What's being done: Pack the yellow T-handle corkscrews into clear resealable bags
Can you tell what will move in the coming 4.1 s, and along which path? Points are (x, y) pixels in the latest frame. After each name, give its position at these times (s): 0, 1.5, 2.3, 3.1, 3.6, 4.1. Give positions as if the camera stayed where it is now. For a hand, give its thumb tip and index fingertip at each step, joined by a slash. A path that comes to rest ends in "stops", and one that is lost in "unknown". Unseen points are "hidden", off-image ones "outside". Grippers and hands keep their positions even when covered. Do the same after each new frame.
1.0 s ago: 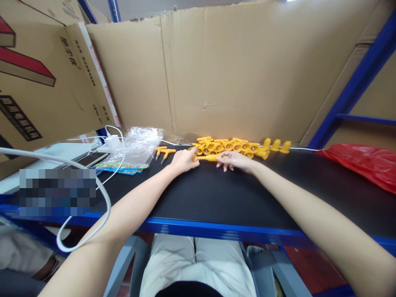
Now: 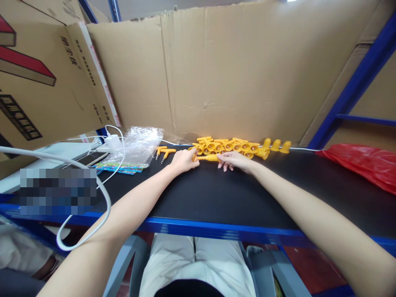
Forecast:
yellow T-handle corkscrew with sleeve: (209, 158) (207, 154) (207, 131) (203, 137) (198, 138) (198, 138)
yellow T-handle with metal spiral: (168, 153) (168, 153) (168, 153) (168, 153) (175, 153) (179, 160)
left hand: (196, 161)/(196, 155) (201, 164)/(200, 148) (198, 163)/(196, 160) (190, 156)/(189, 157) (173, 156)/(175, 154) (175, 160)/(175, 153)
right hand: (216, 156)/(219, 163) (218, 153)/(219, 155) (210, 139)/(209, 132) (208, 149)/(203, 140) (207, 149)/(202, 141) (206, 149)/(200, 142)

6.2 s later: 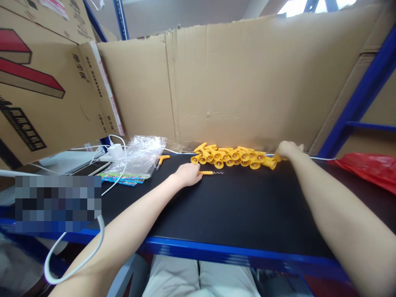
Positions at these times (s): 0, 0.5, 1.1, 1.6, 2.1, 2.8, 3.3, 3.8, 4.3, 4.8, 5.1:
yellow bell-shaped corkscrew sleeve: (278, 156) (284, 166) (253, 173) (238, 172) (232, 169) (231, 172) (231, 174) (230, 174) (220, 173) (230, 171) (224, 172)
right hand: (280, 150)/(279, 151) (281, 155)/(285, 153) (257, 166)/(257, 171) (239, 173)/(239, 168) (230, 174)/(232, 169) (233, 177)/(230, 163) (238, 178)/(235, 175) (233, 176)/(231, 173) (220, 177)/(218, 174) (232, 175)/(231, 173) (225, 175)/(220, 169)

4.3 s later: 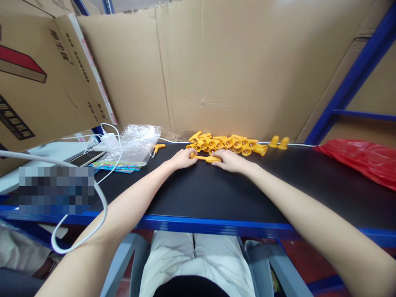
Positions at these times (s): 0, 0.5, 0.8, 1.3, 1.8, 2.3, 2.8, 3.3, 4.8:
yellow bell-shaped corkscrew sleeve: (213, 159) (222, 157) (217, 158) (214, 156) stops
right hand: (213, 163)/(212, 161) (225, 161)/(224, 159) (218, 161)/(214, 156) (216, 159)/(210, 152) (215, 159)/(208, 152) (214, 159)/(210, 153) (219, 157)/(218, 152) (217, 148)/(218, 159) (221, 158)/(220, 152)

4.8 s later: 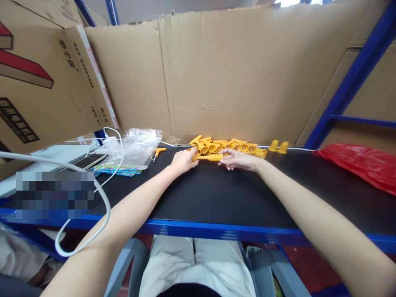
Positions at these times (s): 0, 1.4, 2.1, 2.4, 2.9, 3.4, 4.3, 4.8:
right hand: (221, 162)/(221, 156) (214, 163)/(213, 153) (212, 161)/(209, 155) (212, 162)/(209, 157) (212, 161)/(211, 161) (211, 163)/(209, 160) (213, 163)/(214, 162) (212, 162)/(214, 166)

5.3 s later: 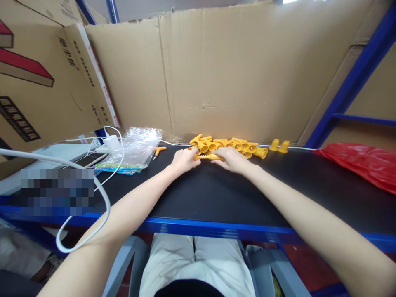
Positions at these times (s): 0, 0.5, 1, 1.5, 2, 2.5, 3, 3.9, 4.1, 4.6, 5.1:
right hand: (213, 161)/(211, 157) (212, 162)/(214, 163) (213, 162)/(211, 158) (212, 161)/(215, 165) (214, 163)/(216, 163) (216, 161)/(213, 155) (215, 162)/(213, 159) (213, 161)/(212, 157) (212, 162)/(213, 158) (213, 160)/(217, 165) (213, 162)/(212, 157)

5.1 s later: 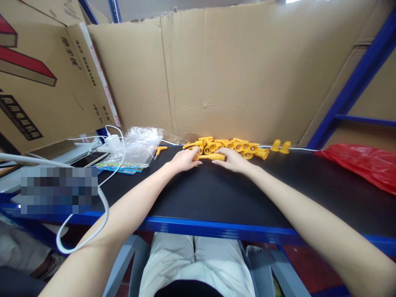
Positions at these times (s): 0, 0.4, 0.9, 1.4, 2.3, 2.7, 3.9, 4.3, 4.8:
yellow T-handle with metal spiral: (201, 157) (201, 157) (203, 158) (204, 158) (203, 150) (228, 128) (227, 140) stops
yellow bell-shaped corkscrew sleeve: (217, 157) (217, 157) (219, 158) (220, 158) (216, 150) (243, 135) (236, 142) stops
yellow T-handle with metal spiral: (160, 149) (160, 149) (160, 149) (160, 149) (160, 149) (160, 149) (159, 148) (163, 148) (186, 153)
left hand: (201, 163)/(199, 154) (201, 164)/(199, 155) (202, 165)/(200, 154) (203, 165)/(200, 155) (200, 158)/(201, 145) (200, 162)/(200, 161) (176, 154)/(172, 149) (176, 156)/(173, 155) (186, 153)/(188, 153)
right hand: (214, 162)/(213, 157) (214, 162)/(213, 158) (215, 161)/(216, 162) (215, 160)/(220, 166) (221, 151)/(219, 147) (239, 138)/(241, 131) (233, 151)/(233, 133) (234, 148)/(234, 134) (246, 134)/(251, 124)

